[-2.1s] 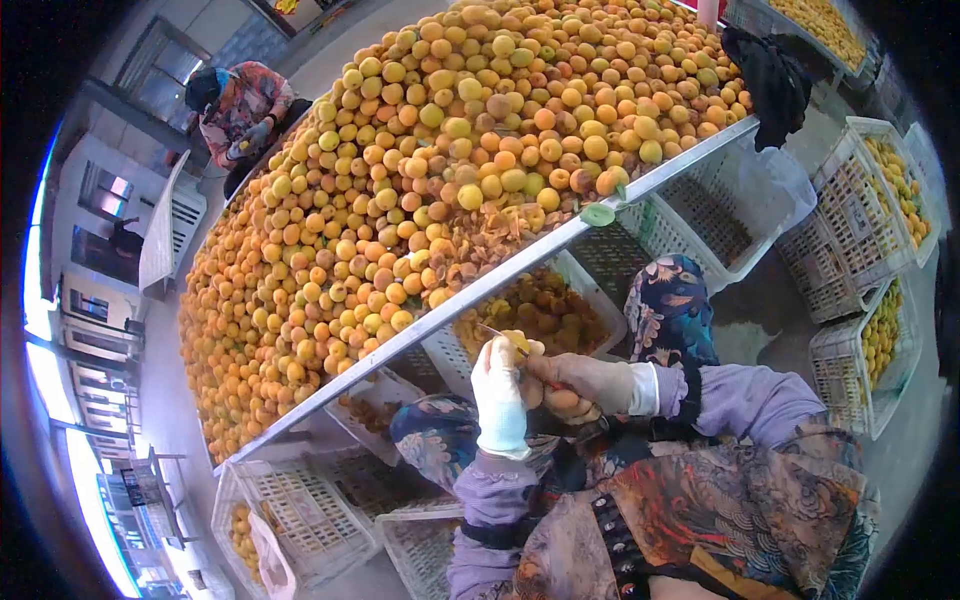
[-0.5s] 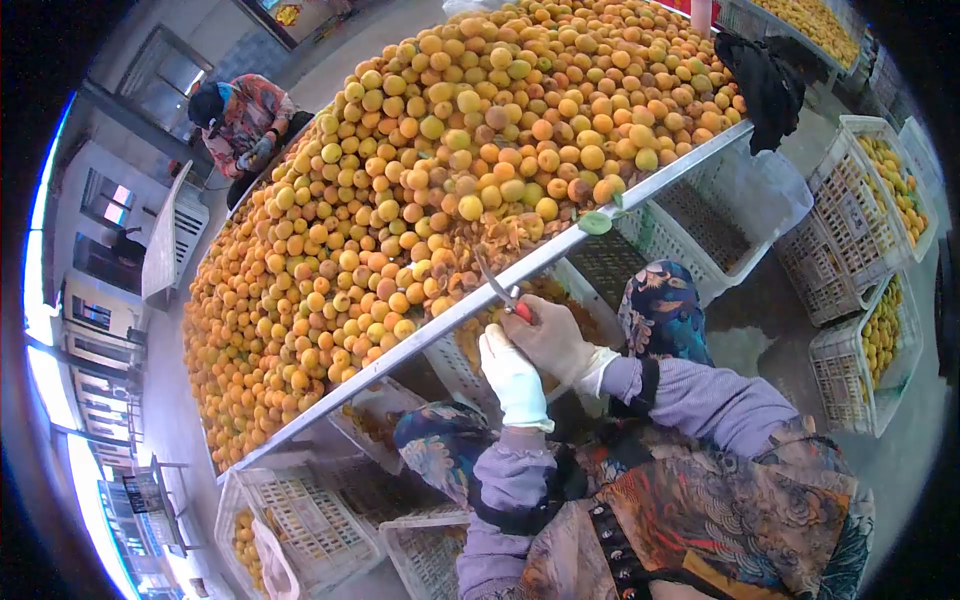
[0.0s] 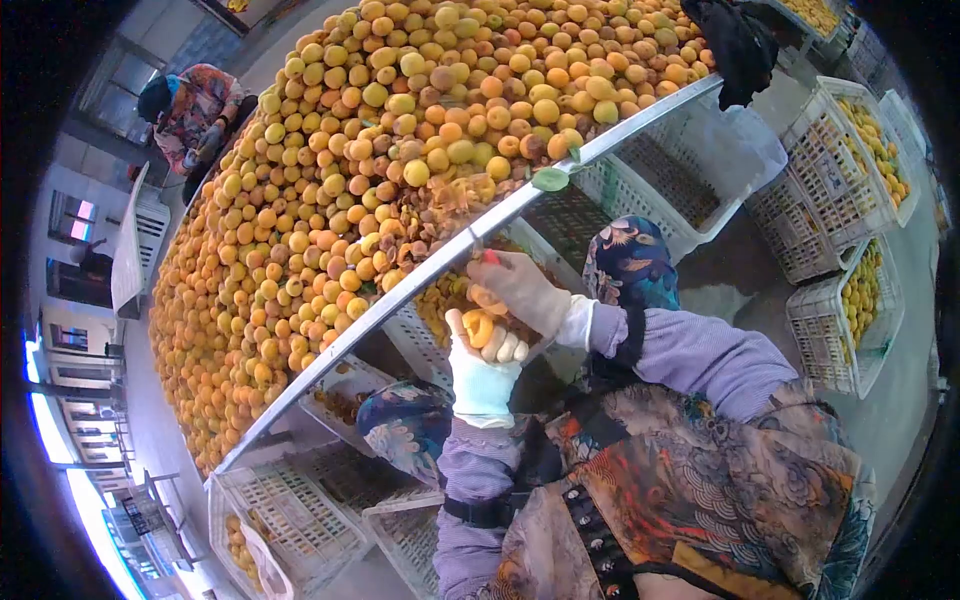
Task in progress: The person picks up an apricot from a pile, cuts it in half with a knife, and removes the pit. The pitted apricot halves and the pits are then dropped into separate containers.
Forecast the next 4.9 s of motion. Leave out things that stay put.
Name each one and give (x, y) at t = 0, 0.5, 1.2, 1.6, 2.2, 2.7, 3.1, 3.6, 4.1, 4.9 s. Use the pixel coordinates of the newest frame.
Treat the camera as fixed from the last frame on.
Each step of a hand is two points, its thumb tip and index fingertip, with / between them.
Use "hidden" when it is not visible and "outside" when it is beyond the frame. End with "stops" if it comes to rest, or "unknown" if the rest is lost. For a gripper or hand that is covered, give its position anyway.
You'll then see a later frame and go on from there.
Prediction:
red-handled pitting knife: (489, 258) (500, 266) (494, 279) (508, 280) (508, 238) (507, 288) (518, 282) (536, 248) (547, 243) (549, 243)
yellow-orange apricot: (482, 319) (497, 306) (492, 319) (475, 324) (509, 356) (516, 354) (523, 351) (523, 344) (527, 345) (529, 336)
left hand: (446, 312)/(478, 332) (414, 323)/(453, 315) (509, 335)/(469, 300) (479, 338)/(462, 312) (529, 366)/(505, 323) (542, 354)/(527, 329) (547, 354)/(535, 339) (543, 345)/(525, 323) stops
right hand: (469, 268)/(468, 277) (488, 270)/(491, 299) (482, 283)/(475, 291) (492, 282)/(486, 297) (491, 244)/(504, 298) (466, 302)/(483, 320) (479, 295)/(495, 314) (503, 256)/(517, 287) (520, 247)/(531, 275) (523, 249)/(529, 267)

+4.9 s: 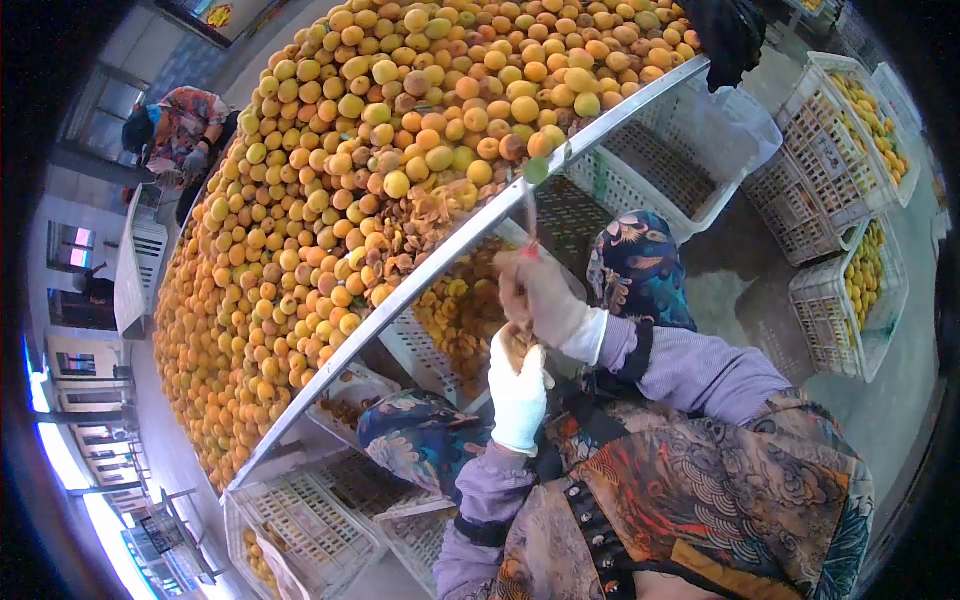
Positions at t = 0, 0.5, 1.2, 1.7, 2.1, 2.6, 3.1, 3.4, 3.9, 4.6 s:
red-handled pitting knife: (530, 252) (522, 251) (498, 294) (527, 244) (511, 242) (522, 240) (536, 189) (550, 172) (546, 175) (530, 183)
yellow-orange apricot: (519, 345) (511, 351) (504, 358) (509, 350) (500, 348) (510, 348) (485, 331) (417, 253) (480, 314) hidden
left hand: (533, 351)/(517, 328) (532, 354)/(511, 331) (525, 353)/(510, 331) (527, 345)/(505, 322) (513, 342)/(496, 320) (526, 343)/(503, 324) (482, 321)/(489, 307) (377, 232)/(425, 234) (478, 307)/(485, 307) (384, 268)/(377, 233)
right hand: (503, 259)/(511, 279) (500, 260)/(522, 282) (460, 299)/(478, 314) (503, 251)/(527, 272) (485, 250)/(495, 279) (498, 249)/(523, 271) (508, 191)/(513, 218) (528, 178)/(533, 202) (523, 179)/(532, 209) (508, 193)/(520, 215)

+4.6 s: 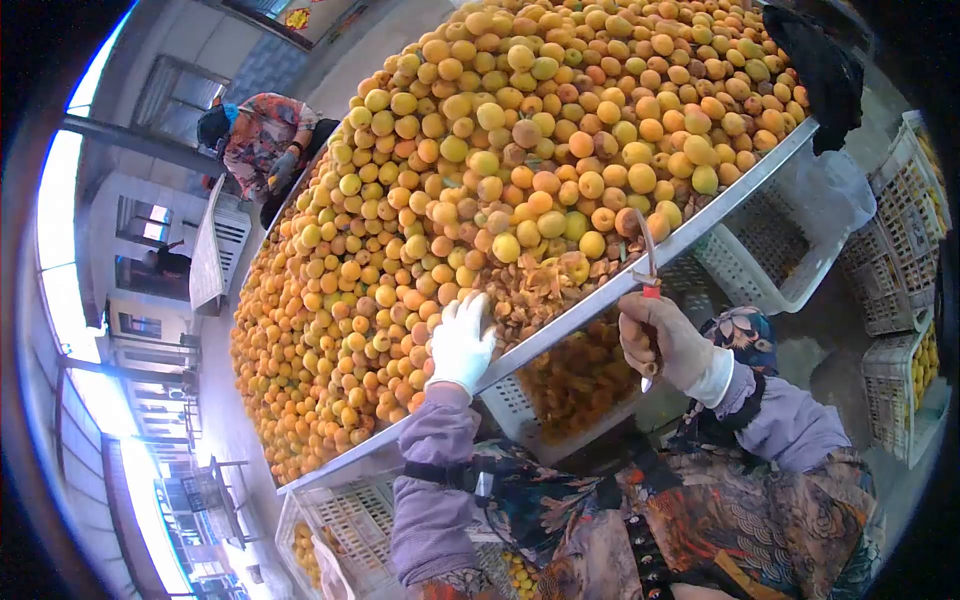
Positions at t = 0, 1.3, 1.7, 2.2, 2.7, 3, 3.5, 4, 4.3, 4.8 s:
red-handled pitting knife: (651, 292) (600, 334) (572, 394) (567, 432) (560, 431) (570, 427) (573, 430) (565, 431) (568, 428) (559, 423)
yellow apricot: hidden (431, 280) (509, 377) (527, 409) (532, 407) (536, 408) (538, 410) (536, 411) (545, 411) (538, 406)
left hand: (487, 332)/(483, 296) (443, 275)/(421, 267) (505, 397)/(499, 357) (522, 428)/(523, 388) (528, 421)/(533, 388) (527, 420)/(535, 391) (521, 417)/(531, 391) (535, 420)/(535, 395) (537, 415)/(550, 398) (529, 407)/(545, 397)
right hand: (628, 302)/(636, 325) (584, 343)/(583, 354) (568, 403)/(567, 426) (567, 439)/(576, 471) (560, 437)/(570, 462) (560, 438)/(561, 447) (559, 438)/(567, 453) (556, 437)/(564, 455) (561, 430)/(564, 450) (555, 423)/(551, 442)

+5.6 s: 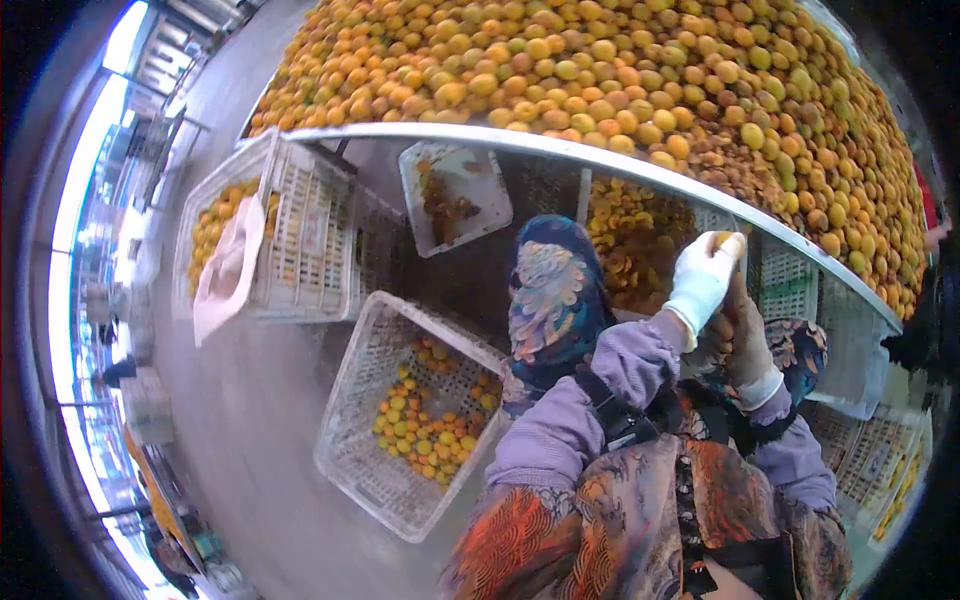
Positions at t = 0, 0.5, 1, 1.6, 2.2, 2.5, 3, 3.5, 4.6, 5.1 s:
red-handled pitting knife: hidden hidden hidden (758, 241) (753, 248) (758, 252) (754, 253) (754, 252) (835, 239) (835, 268)
yellow apricot: (723, 242) (746, 274) (759, 293) hidden hidden hidden hidden hidden (720, 282) (744, 319)
left hand: (736, 240)/(732, 244) (756, 295)/(736, 257) (767, 296)/(744, 273) (742, 231)/(730, 247) (744, 244)/(736, 249) (739, 252)/(733, 253) (744, 250)/(750, 262) (735, 284)/(757, 290) (711, 247)/(730, 272) (742, 266)/(736, 327)
right hand: (743, 276)/(721, 304) (766, 267)/(747, 245) (765, 269)/(740, 251) (748, 233)/(730, 241) (748, 241)/(734, 245) (755, 245)/(742, 252) (750, 255)/(745, 255) (748, 260)/(750, 260) (829, 231)/(805, 252) (833, 257)/(805, 288)

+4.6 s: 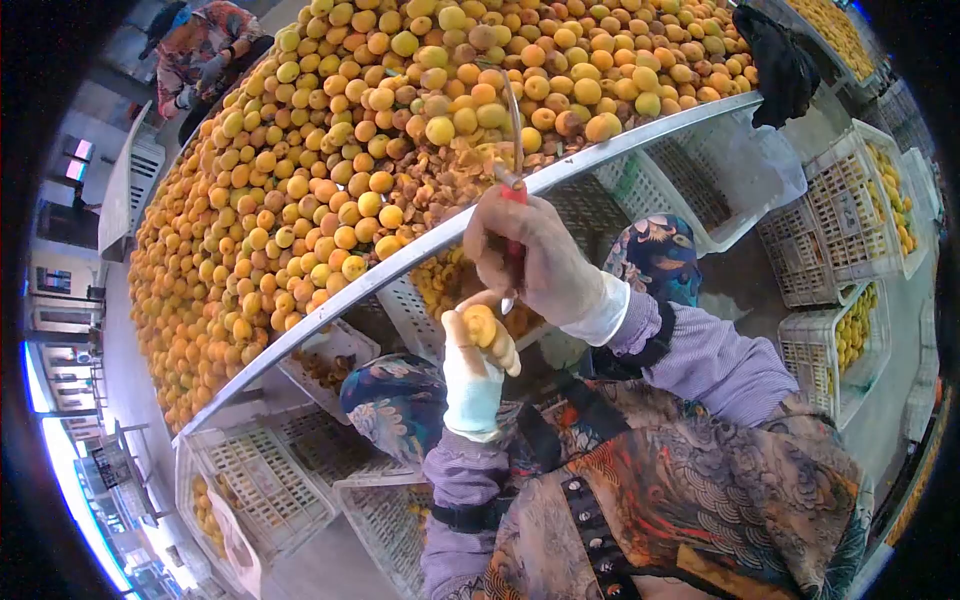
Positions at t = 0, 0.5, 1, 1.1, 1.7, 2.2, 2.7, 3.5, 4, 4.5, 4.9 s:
red-handled pitting knife: (513, 195) (526, 238) (550, 204) (546, 207) (534, 208) (537, 197) (535, 166) (562, 193) (560, 216) (563, 202) (564, 152)
yellow apricot: (480, 324) (518, 343) (531, 330) (529, 332) (520, 307) (521, 327) (509, 298) (530, 303) (546, 320) (543, 313) (421, 242)
left hand: (438, 315)/(488, 299) (468, 310)/(521, 352) (505, 307)/(528, 326) (508, 311)/(521, 320) (521, 301)/(521, 299) (537, 321)/(511, 311) (528, 303)/(510, 278) (532, 295)/(539, 287) (568, 327)/(536, 304) (562, 318)/(535, 293) (379, 214)/(428, 234)
right hand: (493, 202)/(487, 254) (494, 249)/(508, 299) (525, 203)/(538, 244) (522, 202)/(532, 233) (518, 197)/(515, 234) (517, 194)/(532, 228) (521, 161)/(522, 195) (539, 189)/(542, 238) (538, 207)/(552, 243) (536, 198)/(545, 224) (543, 150)/(522, 149)

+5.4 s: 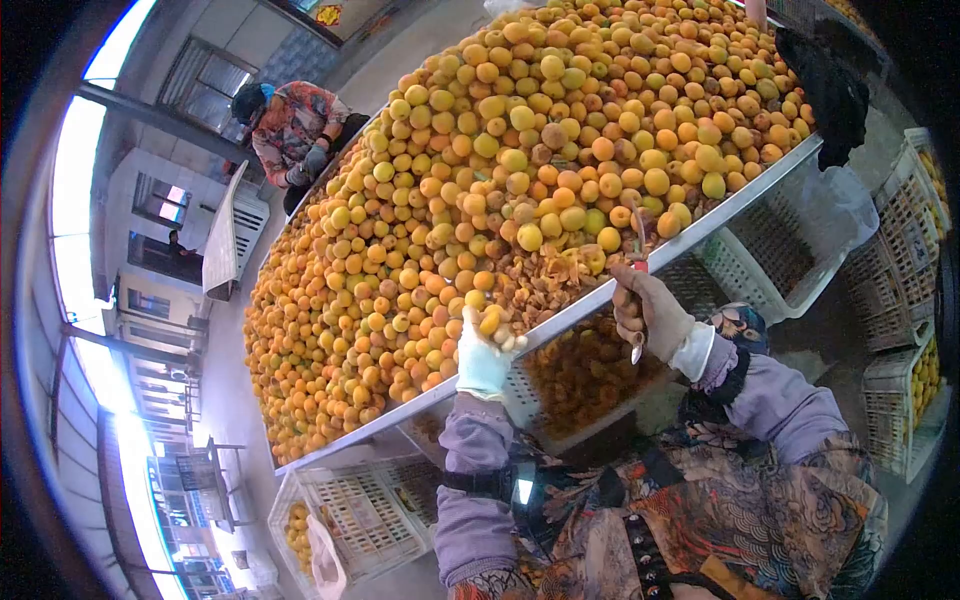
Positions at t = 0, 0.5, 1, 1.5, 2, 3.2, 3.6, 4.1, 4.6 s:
red-handled pitting knife: (639, 267) (629, 273) (628, 277) (625, 286) (620, 290) (564, 410) stops
golden apricot: hidden (475, 299) (507, 345) stops
orange apricot: hidden hidden hidden hidden (466, 273) (525, 397) (533, 394) (537, 385) (544, 386)
left hand: (467, 304)/(492, 313) (469, 300)/(466, 286) (516, 335)/(516, 329) (489, 291)/(481, 265) (465, 278)/(453, 258) (506, 414)/(525, 377) (517, 410)/(536, 378) (527, 396)/(545, 370) (522, 386)/(552, 375)
right hand: (622, 268)/(627, 298) (610, 276)/(619, 305) (607, 282)/(617, 313) (604, 291)/(609, 313) (596, 297)/(602, 316) (562, 416)/(568, 440) (567, 420)/(571, 445) (559, 420)/(553, 438) (561, 415)/(562, 439)

